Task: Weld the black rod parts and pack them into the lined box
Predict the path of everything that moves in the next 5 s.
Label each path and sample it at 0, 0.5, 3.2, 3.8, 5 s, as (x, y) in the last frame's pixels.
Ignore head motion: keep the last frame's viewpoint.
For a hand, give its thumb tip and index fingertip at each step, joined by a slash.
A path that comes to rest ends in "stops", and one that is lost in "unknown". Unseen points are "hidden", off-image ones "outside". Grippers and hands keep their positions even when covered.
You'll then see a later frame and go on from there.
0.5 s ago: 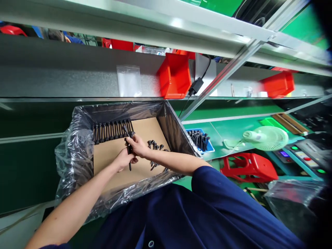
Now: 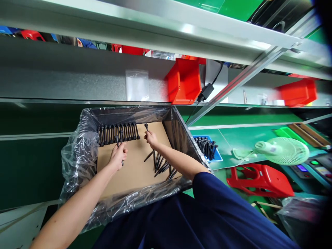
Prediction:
bunch of black rods: (120, 144) (118, 142) (122, 145) (143, 130) (142, 129)
black rod part: (148, 131) (141, 131) (137, 129) hidden hidden
left hand: (127, 142)/(125, 145) (126, 142)/(124, 145) (126, 142)/(126, 144) (130, 143)/(128, 143) (133, 147)/(132, 146)

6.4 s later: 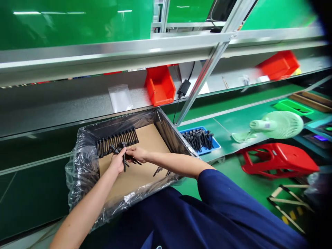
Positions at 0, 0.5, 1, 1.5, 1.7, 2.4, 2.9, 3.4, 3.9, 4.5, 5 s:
bunch of black rods: (124, 156) (130, 149) (120, 149) (120, 147) (120, 147) (122, 146) (124, 148) (122, 147) (123, 146) (128, 145) (126, 147)
black rod part: hidden hidden (141, 132) (145, 139) (144, 138) (139, 136) (138, 135) (138, 135) hidden hidden hidden
left hand: (128, 148)/(128, 149) (125, 140)/(125, 143) (117, 146)/(116, 144) (119, 145)/(117, 144) (119, 145)/(117, 145) (122, 143)/(120, 144) (125, 143)/(122, 145) (123, 143)/(121, 144) (125, 146)/(123, 143) (130, 144)/(126, 145) (131, 143)/(127, 144)
right hand: (122, 153)/(125, 155) (133, 141)/(132, 145) (143, 136)/(141, 136) (145, 139)/(145, 139) (145, 142)/(146, 141) (139, 138)/(140, 139) (126, 145)/(128, 147) (140, 136)/(139, 136) (141, 136)/(140, 136) (140, 133)/(139, 135) (125, 143)/(127, 144)

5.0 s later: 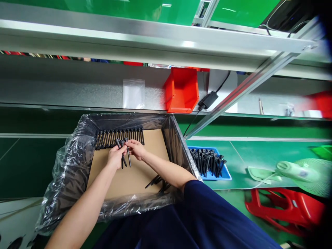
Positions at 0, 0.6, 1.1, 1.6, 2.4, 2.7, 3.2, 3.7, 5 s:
black rod part: (129, 153) (149, 138) (148, 135) (147, 137) (145, 135) (145, 135) hidden hidden hidden
left hand: (130, 146)/(126, 145) (123, 146)/(124, 144) (124, 145)/(123, 144) (126, 144)/(124, 144) (124, 145)/(123, 144) stops
right hand: (124, 143)/(126, 145) (147, 133)/(149, 134) (147, 132)/(147, 131) (147, 141)/(147, 140) (136, 140)/(134, 141) (122, 150)/(123, 147) (148, 135)/(148, 135) (147, 135)/(147, 135) unknown

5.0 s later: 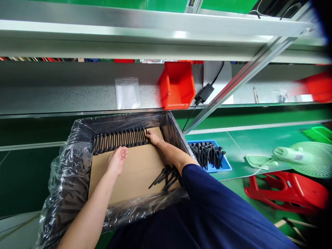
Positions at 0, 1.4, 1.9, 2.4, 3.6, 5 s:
bunch of black rods: (165, 177) hidden (152, 172) (140, 181) (134, 185) (131, 154)
left hand: (121, 147)/(125, 148) (134, 153)/(135, 153) (136, 153)/(136, 153) (134, 152)/(134, 152) (138, 153)/(134, 150) (131, 151)/(128, 149)

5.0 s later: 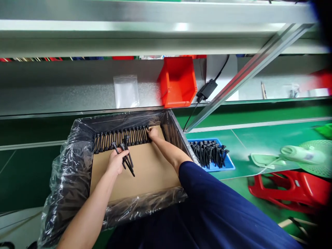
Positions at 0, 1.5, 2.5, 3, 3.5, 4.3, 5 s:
black rod part: hidden hidden (131, 142) (154, 131) (152, 133) hidden hidden

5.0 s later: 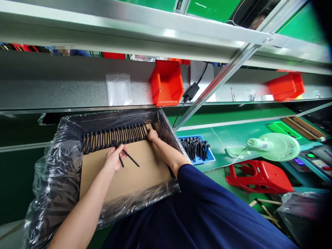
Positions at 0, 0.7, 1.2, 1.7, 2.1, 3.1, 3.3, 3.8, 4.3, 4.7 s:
bunch of black rods: (123, 153) (120, 150) (116, 155) (116, 154) (121, 150) (151, 131) (149, 130) (148, 130) (151, 129) hidden
left hand: (124, 145)/(122, 146) (123, 143)/(120, 145) (117, 143)/(118, 144) (119, 143)/(117, 145) (122, 144)/(119, 144) (130, 151)/(128, 148) (130, 151)/(128, 148) stops
right hand: (148, 135)/(147, 132) (131, 139)/(131, 140) (143, 130)/(143, 133) (148, 130)/(148, 128) (147, 127)/(146, 128) (152, 131)/(152, 129) (151, 130)/(150, 129) (150, 131)/(150, 131) (149, 124)/(150, 124) (204, 140)/(201, 142)

